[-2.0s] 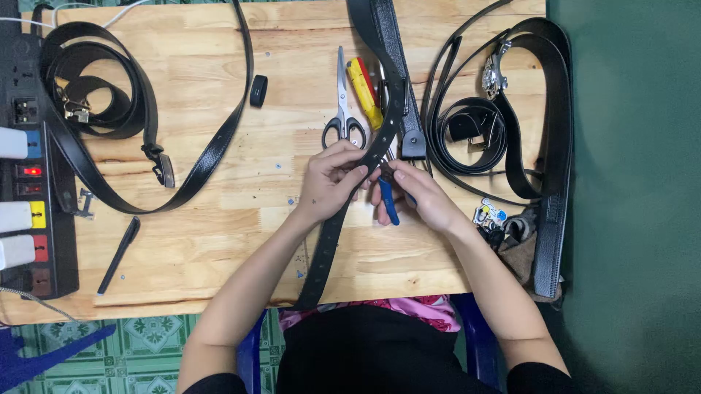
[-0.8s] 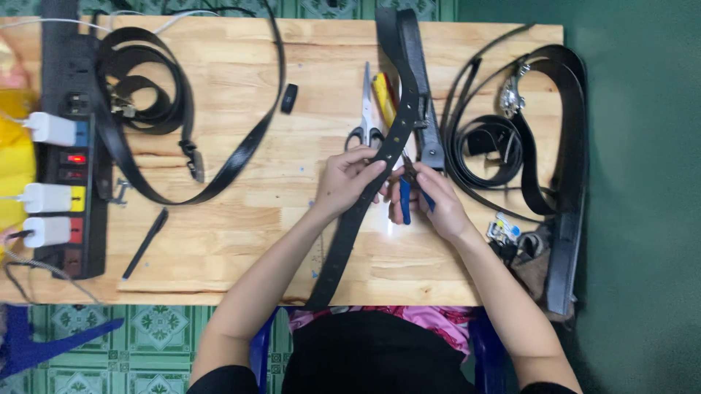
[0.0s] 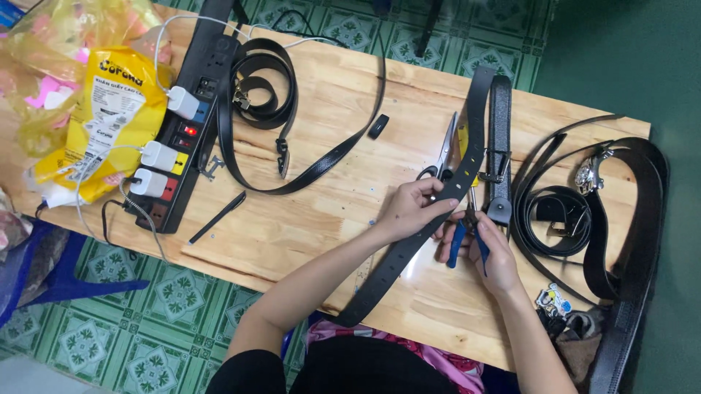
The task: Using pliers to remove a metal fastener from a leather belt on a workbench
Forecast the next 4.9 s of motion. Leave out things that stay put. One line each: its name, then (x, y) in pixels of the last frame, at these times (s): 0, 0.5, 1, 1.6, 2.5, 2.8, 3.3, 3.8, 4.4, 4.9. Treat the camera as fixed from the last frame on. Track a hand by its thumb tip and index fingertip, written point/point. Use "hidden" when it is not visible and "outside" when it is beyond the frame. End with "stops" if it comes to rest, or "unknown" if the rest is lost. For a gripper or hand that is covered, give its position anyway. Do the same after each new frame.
black leather belt strap with punched holes: (453, 192) (453, 190) (454, 193) (454, 192) (460, 191) (472, 196) (469, 200) (475, 207) stops
blue-handled pliers: (469, 230) (469, 227) (470, 229) (470, 229) (474, 229) (480, 231) (482, 239) stops
left hand: (455, 205)/(448, 203) (456, 203)/(449, 204) (458, 208)/(450, 205) (453, 202)/(451, 203) (458, 198)/(454, 206) (468, 200)/(467, 211) (461, 195)/(464, 202) (463, 211)/(473, 210) (464, 211)/(472, 211) (460, 211)/(468, 211)
right hand: (481, 222)/(452, 213) (481, 219)/(452, 212) (483, 223)/(456, 212) (481, 223)/(454, 212) (485, 224)/(458, 213) (492, 224)/(466, 213) (494, 229)/(461, 222) (492, 231)/(458, 233) stops

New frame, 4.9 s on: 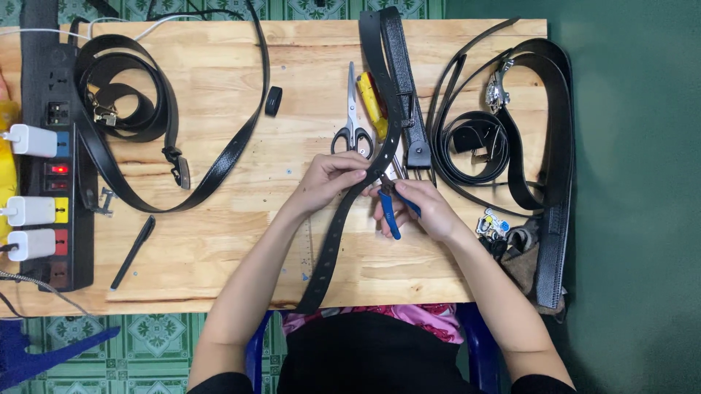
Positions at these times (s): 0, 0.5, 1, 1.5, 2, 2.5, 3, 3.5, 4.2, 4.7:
right hand: (398, 183)/(373, 199) (395, 182)/(376, 201) (395, 185)/(373, 192) (386, 193)/(369, 201) (386, 187)/(371, 198) (383, 187)/(377, 207) (385, 187)/(381, 207) (387, 192)/(374, 203) (388, 192)/(381, 207) (385, 193)/(378, 216)

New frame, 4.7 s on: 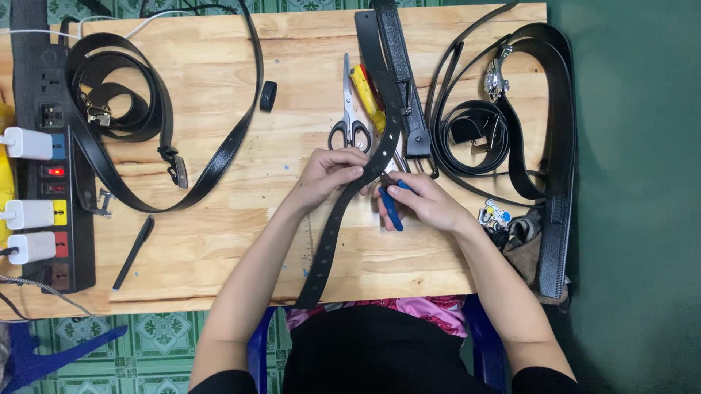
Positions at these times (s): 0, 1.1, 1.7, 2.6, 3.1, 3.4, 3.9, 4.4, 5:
right hand: (382, 186)/(376, 210) (383, 185)/(385, 208) (385, 189)/(386, 214) (390, 190)/(390, 206) (391, 188)/(393, 201) (392, 190)/(397, 208) (392, 189)/(396, 210) (391, 187)/(384, 179) (394, 188)/(390, 176)

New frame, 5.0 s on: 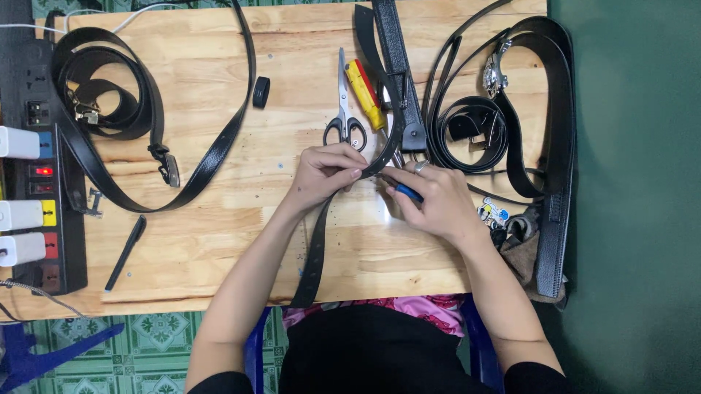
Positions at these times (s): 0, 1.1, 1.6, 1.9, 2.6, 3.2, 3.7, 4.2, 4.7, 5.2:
blue-handled pliers: (402, 190) (400, 197) (400, 197) (400, 197) (398, 196) (399, 196) (400, 188) (382, 199) stops
left hand: (365, 170)/(368, 166) (369, 181)/(370, 181) (369, 184)/(369, 186) (368, 184)/(368, 186) (369, 187)/(372, 185) (368, 180)/(372, 177) (363, 170)/(368, 160) (353, 167)/(359, 157) stops
right hand: (390, 188)/(386, 176) (387, 197)/(377, 192) (388, 199)/(381, 189) (388, 203)/(383, 191) (387, 206)/(386, 189) (388, 204)/(386, 182) (389, 194)/(389, 170) (382, 193)/(361, 193) (383, 194)/(359, 199) (381, 190)/(364, 202)

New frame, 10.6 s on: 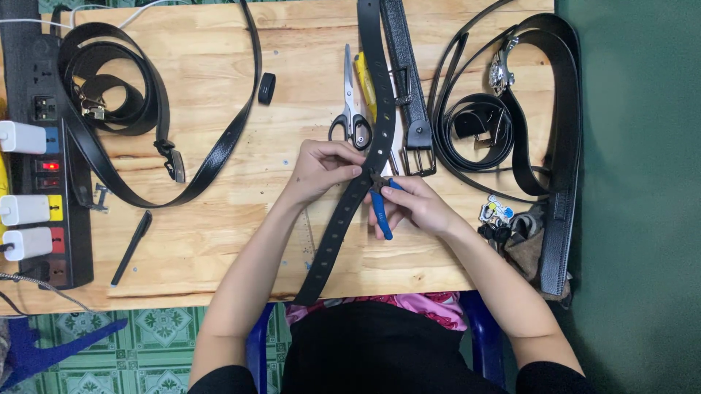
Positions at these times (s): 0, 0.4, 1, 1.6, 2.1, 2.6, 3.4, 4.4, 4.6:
black leather belt strap with punched holes: (377, 158) (375, 158) (374, 157) (374, 157) (374, 156) (373, 151) (363, 150) (367, 161) (370, 161)
blue-handled pliers: (384, 196) (385, 195) (385, 196) (387, 195) (396, 186) (395, 182) (406, 180) (399, 194) (402, 194)
left hand: (364, 170)/(365, 159) (362, 170)/(363, 159) (363, 171)/(364, 159) (361, 170)/(362, 160) (362, 166)/(363, 156) (363, 154)/(364, 142) (364, 154)/(374, 139) (362, 162)/(375, 161) (366, 165)/(378, 159)
right hand: (383, 188)/(371, 203) (379, 189)/(372, 203) (383, 191)/(371, 207) (383, 189)/(371, 201) (392, 179)/(378, 189) (387, 197)/(365, 174) (417, 168)/(377, 169) (403, 172)/(376, 193) (405, 170)/(380, 195)

